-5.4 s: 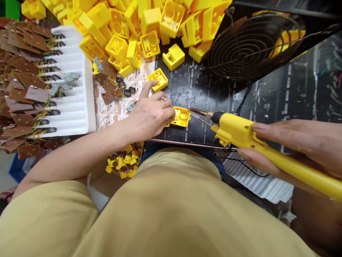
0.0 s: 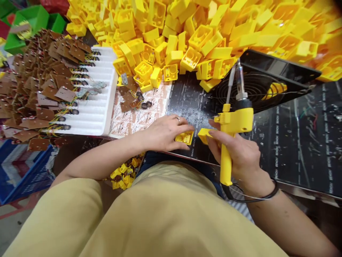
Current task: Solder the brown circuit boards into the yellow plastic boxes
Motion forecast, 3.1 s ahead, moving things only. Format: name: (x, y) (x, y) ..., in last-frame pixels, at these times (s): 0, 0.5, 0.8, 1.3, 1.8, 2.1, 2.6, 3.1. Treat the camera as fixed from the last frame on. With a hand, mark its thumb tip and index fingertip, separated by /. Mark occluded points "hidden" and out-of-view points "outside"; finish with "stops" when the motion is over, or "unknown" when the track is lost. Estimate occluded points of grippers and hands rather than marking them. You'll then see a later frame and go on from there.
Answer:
yellow soldering gun: (234, 121) (236, 126) (222, 125) (237, 130) (221, 122) (202, 120) (211, 122) (228, 124)
yellow plastic box: (184, 137) (185, 136) (185, 136) (188, 136) (191, 136) (187, 136) (192, 136) (194, 137)
yellow plastic box: (205, 136) (206, 139) (208, 139) (214, 140) (206, 142) (207, 142) stops
yellow plastic box: (170, 73) (169, 94) (168, 107) (167, 109) (167, 109) (168, 118) (168, 130) (178, 137)
left hand: (188, 141)/(189, 125) (178, 90)/(172, 84) (166, 122)/(169, 125) (184, 142)/(192, 144) (189, 140)/(198, 118) (163, 122)/(174, 109) (171, 140)/(171, 122) (130, 112)/(141, 106)
right hand: (209, 137)/(205, 131) (204, 149)/(211, 136) (205, 145)/(204, 138) (209, 151)/(217, 141) (199, 148)/(204, 136) (189, 146)/(190, 134) (193, 144)/(192, 133) (200, 147)/(203, 134)

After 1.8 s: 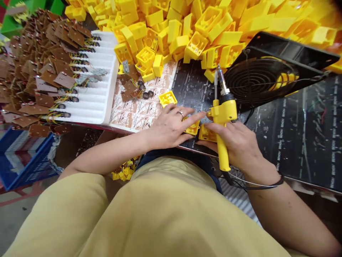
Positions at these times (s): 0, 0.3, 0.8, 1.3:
yellow soldering gun: (223, 113) (205, 110) (213, 113) (231, 114)
yellow plastic box: (168, 99) (169, 109) (169, 121) (178, 128)
left hand: (190, 131)/(200, 109) (164, 114)/(176, 100) (172, 131)/(172, 113) (130, 102)/(142, 95)
right hand: (200, 139)/(205, 127) (190, 137)/(192, 124) (194, 136)/(193, 124) (201, 139)/(205, 124)

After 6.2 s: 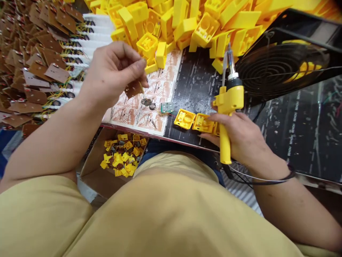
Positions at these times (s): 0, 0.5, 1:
yellow plastic box: (203, 124) (191, 120) (191, 120)
yellow plastic box: (216, 128) (223, 127) (223, 127)
left hand: (154, 65)/(143, 69) (179, 112)/(181, 115) (177, 116)/(177, 118)

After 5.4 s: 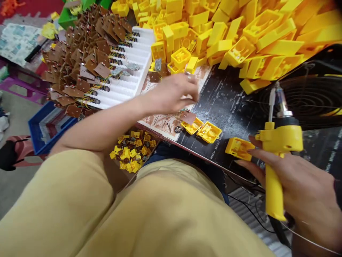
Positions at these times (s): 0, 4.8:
yellow plastic box: (209, 132) (159, 153)
yellow plastic box: (192, 126) (144, 151)
brown circuit board with wires: (187, 117) (136, 143)
left hand: (189, 102)/(194, 105) (147, 158)/(154, 151)

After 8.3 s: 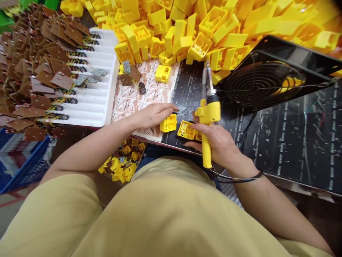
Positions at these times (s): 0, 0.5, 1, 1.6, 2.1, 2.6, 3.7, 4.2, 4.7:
yellow soldering gun: (208, 113) (218, 113) (219, 115) (217, 114) (217, 114) (221, 114) (176, 101) (211, 116) (262, 140)
yellow plastic box: (186, 131) (194, 128) (195, 128) (194, 128) (194, 126) (195, 126) (203, 129) stops
yellow plastic box: (199, 136) (206, 135) (207, 135) (207, 135) (206, 134) (207, 134) (223, 134) stops
yellow plastic box: (168, 124) (178, 128) (175, 126) stops
yellow plastic box: (163, 74) (163, 74) (172, 90) (158, 122) (158, 122) (158, 122) (164, 122) (172, 124) (172, 124)
brown circuit board with wires: (131, 76) (131, 76) (131, 76) (141, 79) (151, 81) (155, 94) (146, 92) stops
left hand: (173, 109)/(179, 109) (182, 134)/(190, 109) (174, 81)/(177, 77) (134, 92)/(147, 83) (161, 72)/(158, 76) (157, 80)/(160, 81) (156, 83)/(151, 88) (162, 119)/(165, 119) (156, 117)/(158, 119)
right hand: (189, 142)/(193, 127) (194, 139)/(197, 126) (195, 137)/(198, 127) (196, 135)/(197, 124) (195, 135)/(197, 123) (194, 138)/(200, 121) (163, 128)/(161, 117) unknown

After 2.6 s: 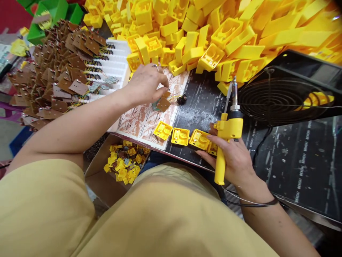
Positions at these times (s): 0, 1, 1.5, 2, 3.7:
yellow soldering gun: (229, 128) (183, 112) (217, 132) (273, 164) hidden
yellow plastic box: (200, 139) (208, 144) stops
yellow plastic box: (213, 148) (231, 151) stops
yellow plastic box: (163, 131) (169, 131) (177, 135) stops
brown circuit board with wires: (162, 102) (153, 103) stops
left hand: (165, 90)/(168, 90) (163, 96)/(158, 100) (167, 128)/(170, 129) (161, 126)/(163, 127) (166, 134)/(166, 133)
right hand: (200, 150)/(206, 135) (167, 138)/(166, 127) unknown

